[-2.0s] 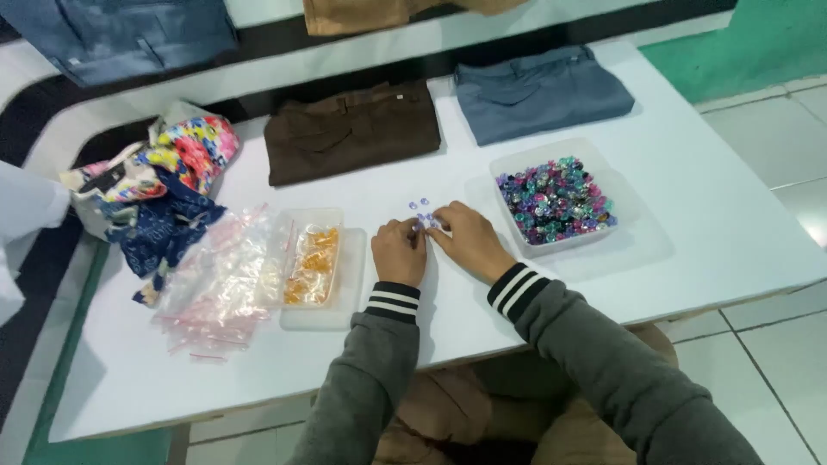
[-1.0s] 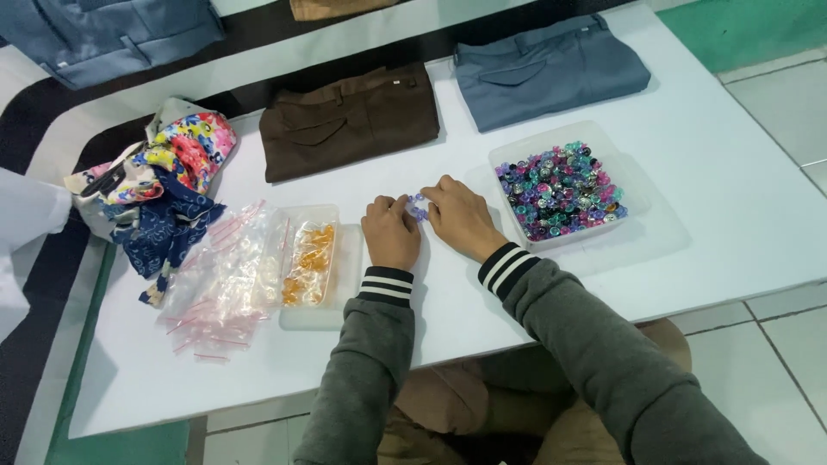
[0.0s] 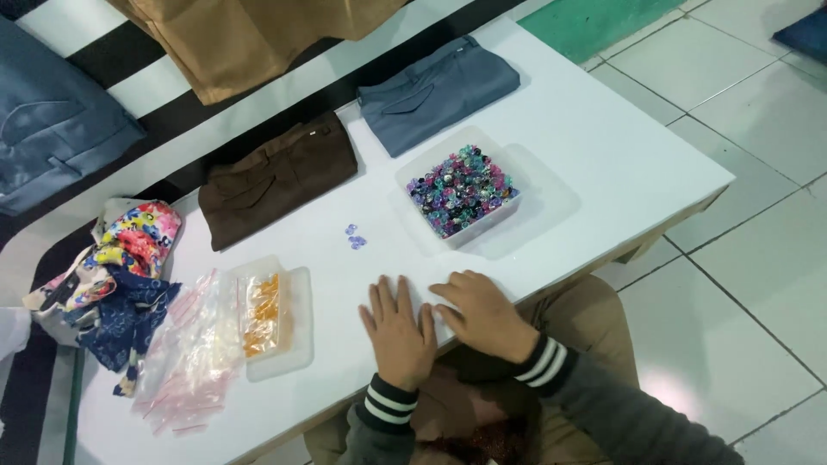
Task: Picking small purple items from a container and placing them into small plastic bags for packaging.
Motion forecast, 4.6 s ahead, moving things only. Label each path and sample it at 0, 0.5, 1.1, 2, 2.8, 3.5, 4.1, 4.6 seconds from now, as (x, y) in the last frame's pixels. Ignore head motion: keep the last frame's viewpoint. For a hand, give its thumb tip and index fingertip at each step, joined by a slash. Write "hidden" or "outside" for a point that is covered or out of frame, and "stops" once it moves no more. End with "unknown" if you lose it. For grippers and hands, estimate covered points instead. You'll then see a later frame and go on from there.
left hand: (428, 308)/(401, 281) (419, 177)/(426, 165) (400, 190)/(412, 176) (400, 193)/(411, 178) (420, 177)/(416, 169) (423, 181)/(420, 175) (351, 263)/(347, 255) (355, 263)/(351, 256)
right hand: (441, 311)/(432, 291) (473, 281)/(468, 274) (447, 209)/(444, 192) (449, 185)/(448, 183) (448, 188)/(438, 169) (444, 176)/(446, 169) (361, 257)/(358, 249) (361, 258)/(358, 248)

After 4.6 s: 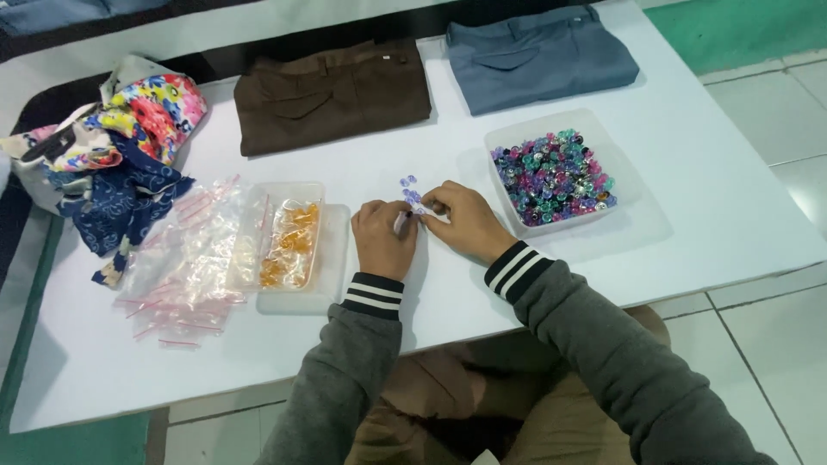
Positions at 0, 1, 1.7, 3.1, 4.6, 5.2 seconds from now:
left hand: (411, 219)/(411, 210) (417, 201)/(417, 191) (529, 174)/(540, 164) (410, 214)/(412, 207) (389, 187)/(397, 173) (389, 209)/(389, 178)
right hand: (426, 217)/(425, 205) (440, 215)/(449, 218) (444, 234)/(450, 242) (429, 208)/(430, 203) (429, 179)/(420, 168) (436, 183)/(429, 169)

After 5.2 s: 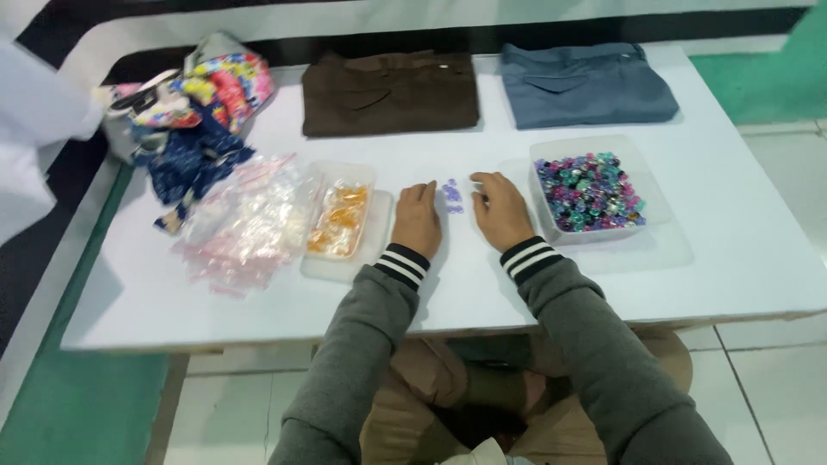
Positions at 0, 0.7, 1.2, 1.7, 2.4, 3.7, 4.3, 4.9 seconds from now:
small clear zip bag: hidden hidden (196, 242) (198, 214) (436, 135) (420, 151) (425, 159) (422, 159)
left hand: (428, 212)/(433, 184) (289, 308)/(257, 293) (206, 247)/(184, 230) (190, 193)/(200, 197) (419, 139)/(424, 142) (425, 152)/(425, 151) (429, 153)/(424, 165) (427, 164)/(424, 173)
right hand: (478, 193)/(472, 180) (409, 293)/(434, 308) (384, 294)/(405, 310) (382, 287)/(405, 308) (442, 129)/(443, 133) (432, 167)/(424, 146) (426, 168)/(424, 149) (441, 154)/(434, 148)

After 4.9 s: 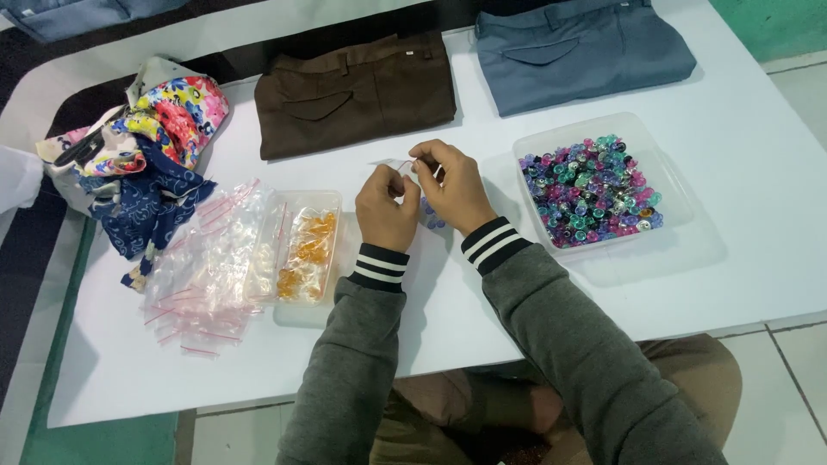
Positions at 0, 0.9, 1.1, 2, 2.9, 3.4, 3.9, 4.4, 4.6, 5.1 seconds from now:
small clear zip bag: (399, 172) (406, 174) (410, 177) (415, 181) (397, 175) (394, 176) (397, 175) (407, 172) stops
small purple buttons: (432, 216) (432, 216) (432, 216) (432, 216) (431, 198) (432, 214) (439, 211) stops
left hand: (406, 176)/(403, 188) (401, 178)/(403, 163) (404, 182)/(407, 167) (432, 193)/(415, 156) (423, 176)/(393, 153) (420, 175)/(388, 154) (423, 175)/(391, 154) (432, 177)/(403, 155) (427, 171)/(397, 151) (426, 171)/(394, 147)
right hand: (420, 162)/(411, 157) (418, 181)/(403, 158) (421, 189)/(402, 158) (426, 169)/(420, 156) (425, 203)/(432, 186) (436, 192)/(432, 192) (441, 158)/(439, 159) (414, 145)/(410, 143) (447, 153)/(443, 144) (456, 199)/(453, 192)

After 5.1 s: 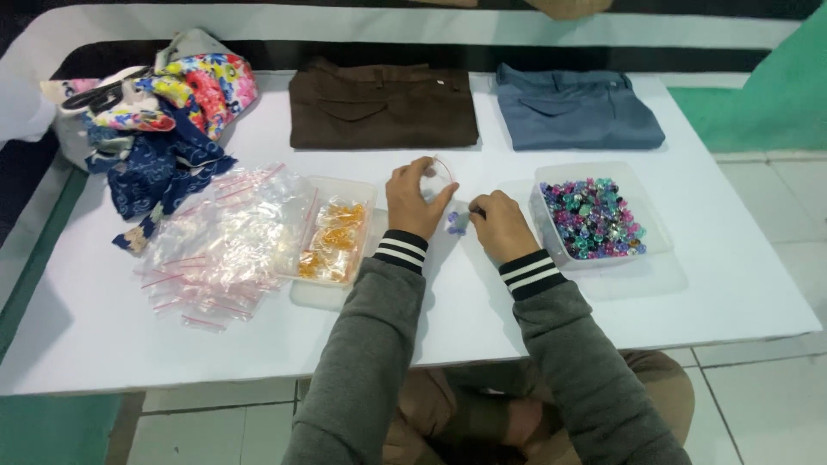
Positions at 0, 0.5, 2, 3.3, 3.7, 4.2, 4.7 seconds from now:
small purple buttons: (456, 223) (456, 223) (432, 201) (427, 195) (427, 193) hidden hidden
right hand: (476, 215)/(472, 210) (453, 164)/(449, 157) (475, 173)/(472, 170) (470, 138)/(465, 140) (477, 169)/(474, 169) (461, 235)/(456, 231) (465, 169)/(463, 164)

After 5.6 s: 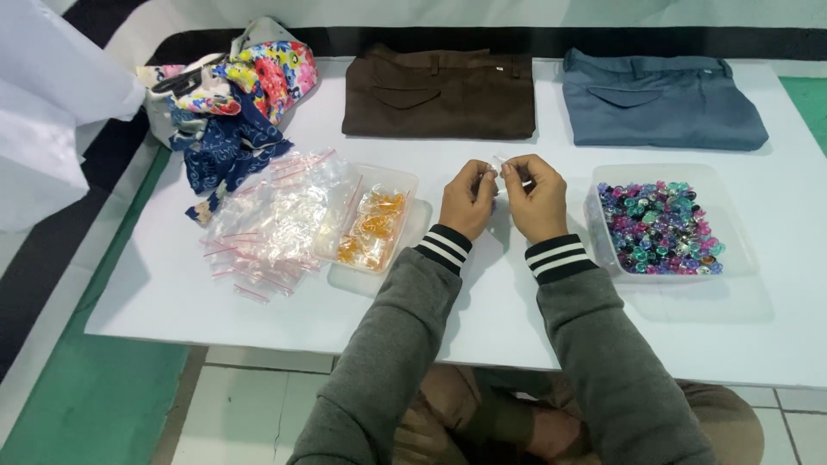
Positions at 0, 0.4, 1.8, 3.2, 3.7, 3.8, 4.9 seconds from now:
small clear zip bag: (498, 178) (490, 188) (353, 235) (379, 251) stops
small purple buttons: (496, 194) (476, 196) hidden (376, 254) stops
left hand: (487, 174)/(496, 176) (496, 191)/(488, 186) (356, 227)/(357, 217) (663, 213)/(680, 195) (644, 225)/(672, 220) (640, 225)/(667, 216) (600, 202)/(626, 183)
right hand: (509, 164)/(506, 172) (517, 173)/(520, 160) (357, 230)/(368, 227) (609, 374)/(598, 339) (694, 299)/(697, 270) (673, 283)/(676, 264) (663, 207)/(656, 205)

